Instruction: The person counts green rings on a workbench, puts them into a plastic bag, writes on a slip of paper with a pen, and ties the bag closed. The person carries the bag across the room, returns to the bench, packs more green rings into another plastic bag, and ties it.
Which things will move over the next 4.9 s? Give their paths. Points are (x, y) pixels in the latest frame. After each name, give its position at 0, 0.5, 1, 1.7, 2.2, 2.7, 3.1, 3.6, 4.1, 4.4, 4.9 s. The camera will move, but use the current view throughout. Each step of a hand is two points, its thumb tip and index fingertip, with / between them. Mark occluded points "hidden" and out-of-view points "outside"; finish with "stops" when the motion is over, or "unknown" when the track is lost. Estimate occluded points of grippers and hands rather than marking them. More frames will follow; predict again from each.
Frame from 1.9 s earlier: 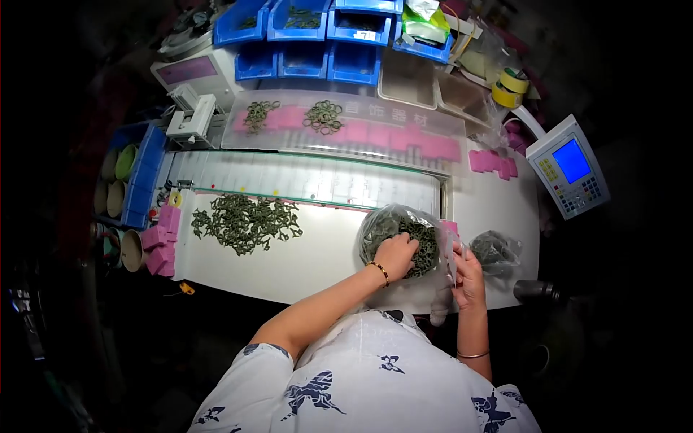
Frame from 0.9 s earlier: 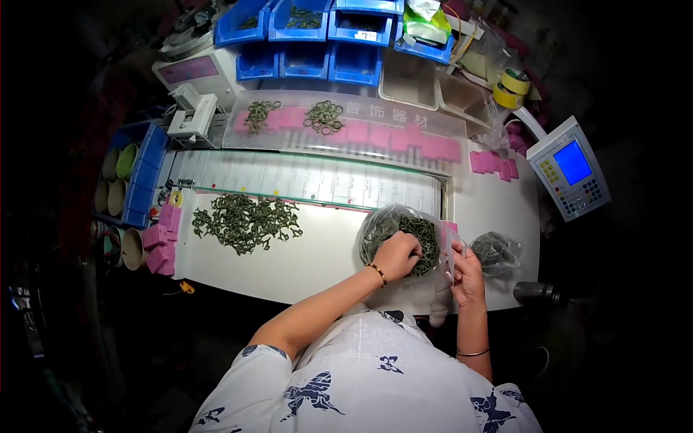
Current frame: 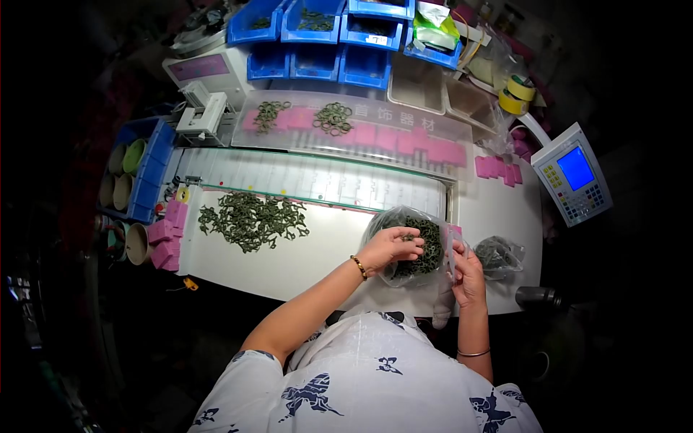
white paper slip with red writing: (449, 260) (423, 251) (411, 244) (381, 260) (333, 259) (329, 267) (324, 264) (301, 247) (301, 247) (301, 247) (302, 255)
red pen: hidden hidden hidden hidden hidden (476, 263) (446, 287) (353, 264) (338, 259) (335, 262) (330, 252)
left hand: (413, 241)/(418, 235) (313, 228)/(310, 214) (377, 249)/(379, 237) (377, 255)/(377, 250) (326, 257)/(325, 256) (321, 266)/(322, 271) (314, 266)/(323, 272) (317, 285)/(312, 290) (323, 275)/(319, 267) (324, 284)/(323, 290) (304, 285)/(302, 268)
right hand: (453, 253)/(452, 243) (431, 249)/(432, 241) (427, 243)/(427, 235) (420, 251)/(422, 246) (463, 269)/(465, 269) (467, 275)/(471, 274) (449, 282)/(430, 277) (354, 258)/(341, 262) (330, 256)/(321, 264) (335, 251)/(326, 263) (317, 247)/(316, 246)

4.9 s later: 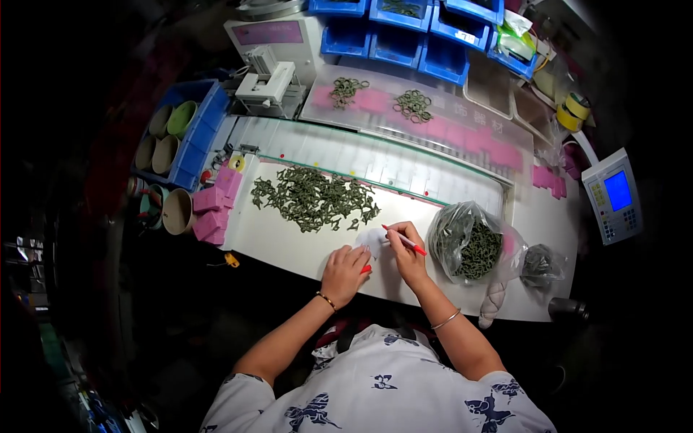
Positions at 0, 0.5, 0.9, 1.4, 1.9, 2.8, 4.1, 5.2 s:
white paper slip with red writing: (370, 240) (374, 244) (371, 248) (368, 251) (369, 251) (373, 248) (368, 252) (394, 260)
red pen: (404, 240) (397, 255) (399, 255) (398, 253) (398, 253) (404, 254) (386, 248) (429, 251)
left hand: (368, 272)/(369, 254) (373, 273)/(376, 257) (373, 272)/(377, 255) (373, 273)/(378, 255) (373, 272)/(379, 255) (373, 273)/(379, 256) (372, 274)/(376, 256) (392, 245)/(391, 255)
right hand: (392, 234)/(390, 232) (386, 248)/(387, 245) (387, 246)/(389, 242) (386, 243)/(391, 241) (388, 244)/(392, 243) (393, 245)/(397, 243) (383, 244)/(380, 237) (397, 254)/(410, 243)

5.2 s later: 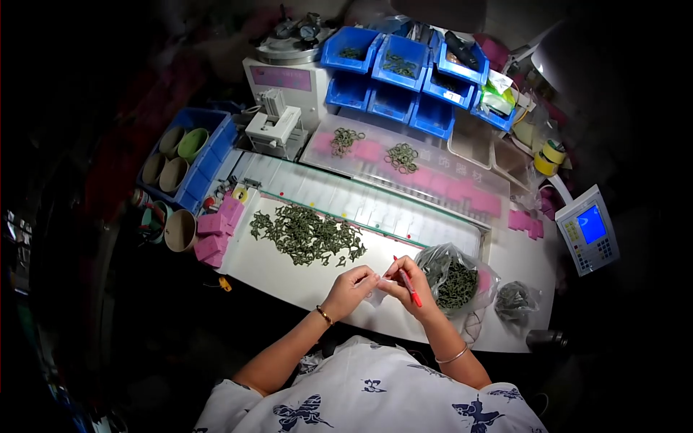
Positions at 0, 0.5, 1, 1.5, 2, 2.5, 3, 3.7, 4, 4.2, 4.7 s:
white paper slip with red writing: (378, 289) (364, 282) (390, 259) (381, 276) (380, 284) (376, 281) (368, 299) (368, 299) hidden hidden hidden
small white paper scrap: hidden (382, 277) (405, 270) (423, 277) (438, 283) (450, 287) stops
red pen: (408, 283) (412, 281) (435, 282) (474, 285) (473, 299) (429, 285) (405, 283) (385, 286) (372, 290) (367, 298) (389, 275)
left hand: (376, 277)/(375, 286) (362, 256)/(366, 272) (392, 265)/(392, 277) (385, 282)/(383, 294) (377, 289)/(373, 299) (373, 288)/(367, 293) (360, 283)/(352, 264) (362, 289)/(364, 270) (362, 289)/(363, 270) (363, 290)/(364, 270) (363, 300)/(366, 286)
right hand: (381, 285)/(392, 275) (386, 269)/(397, 265) (417, 262)/(428, 265) (467, 277)/(475, 274) (463, 272)/(452, 273) (416, 274)/(414, 272) (401, 278)/(391, 274) (378, 282)/(372, 285) (360, 289)/(361, 290) (358, 292)/(358, 290) (389, 269)/(390, 262)

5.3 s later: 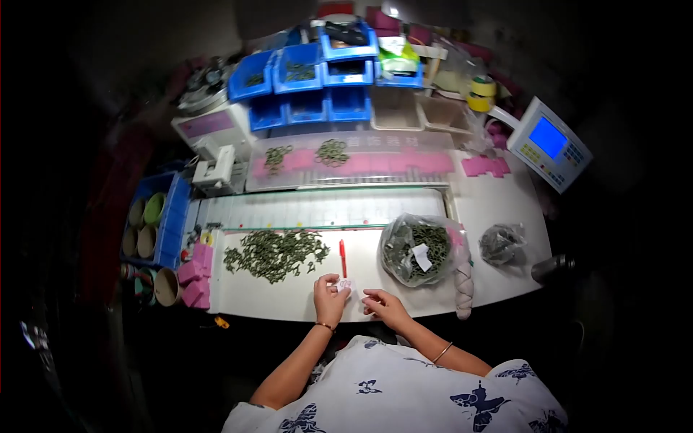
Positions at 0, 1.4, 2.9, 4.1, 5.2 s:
large clear plastic bag of green rings: (419, 250) (419, 250) (419, 250) (424, 246) (400, 281)
white paper slip with red writing: (344, 287) (427, 339) hidden hidden hidden
left hand: (348, 290)/(340, 280) (420, 335)/(420, 334) (440, 331)/(439, 330) (411, 240)/(407, 239) (423, 274)/(428, 262)
right hand: (367, 300)/(364, 293) (430, 344)/(433, 343) (471, 289)/(465, 281) (457, 235)/(455, 240) (413, 273)/(417, 265)

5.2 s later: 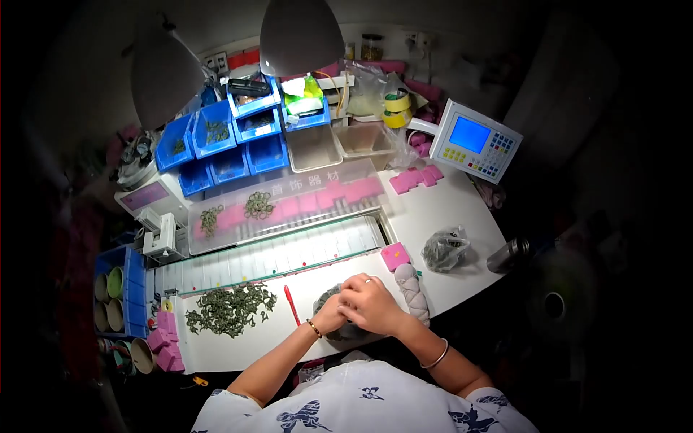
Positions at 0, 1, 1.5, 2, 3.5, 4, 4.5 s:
large clear plastic bag of green rings: (344, 314) (346, 315) (342, 316) (342, 316) (352, 297) stops
left hand: (362, 304)/(364, 291) (349, 286)/(356, 288) (359, 294)/(350, 285) (347, 312)/(350, 309) (325, 296)/(321, 301) (346, 284)/(350, 290) (347, 297)/(349, 295)
right hand: (345, 308)/(347, 300) (361, 311)/(364, 306) (357, 304)/(358, 304) (356, 310)/(365, 313) (377, 286)/(381, 287) (368, 280)/(367, 281) (348, 298)/(343, 290)

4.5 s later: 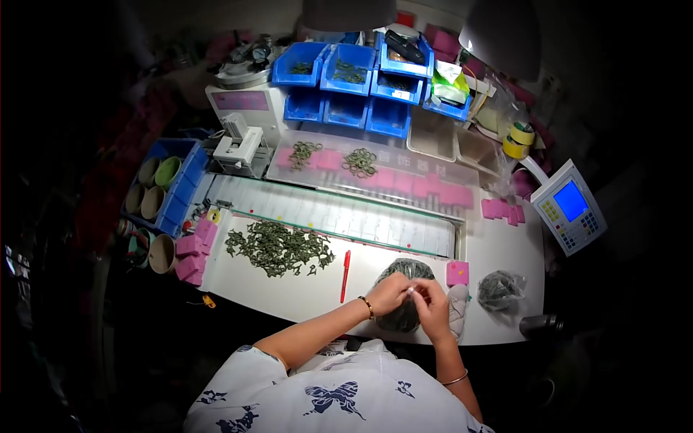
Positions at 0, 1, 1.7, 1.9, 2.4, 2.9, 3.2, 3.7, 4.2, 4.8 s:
large clear plastic bag of green rings: (404, 294) (407, 295) (407, 295) (407, 295) (408, 295) (407, 296) (408, 295) (408, 293) (426, 303) (463, 432)
left hand: (408, 292)/(411, 291) (410, 294)/(406, 288) (408, 295)/(412, 292) (408, 297)/(409, 293) (410, 295)/(408, 292) (409, 289)/(408, 287) (408, 295)/(408, 290) (403, 287)/(402, 286) (424, 308)/(421, 308) outside/(472, 431)
right hand: (415, 295)/(415, 286) (415, 290)/(414, 293) (414, 295)/(419, 297) (412, 299)/(417, 299) (414, 298)/(419, 295) (413, 297)/(415, 296) (413, 294)/(411, 294) (418, 300)/(419, 303) (418, 315)/(429, 312) outside

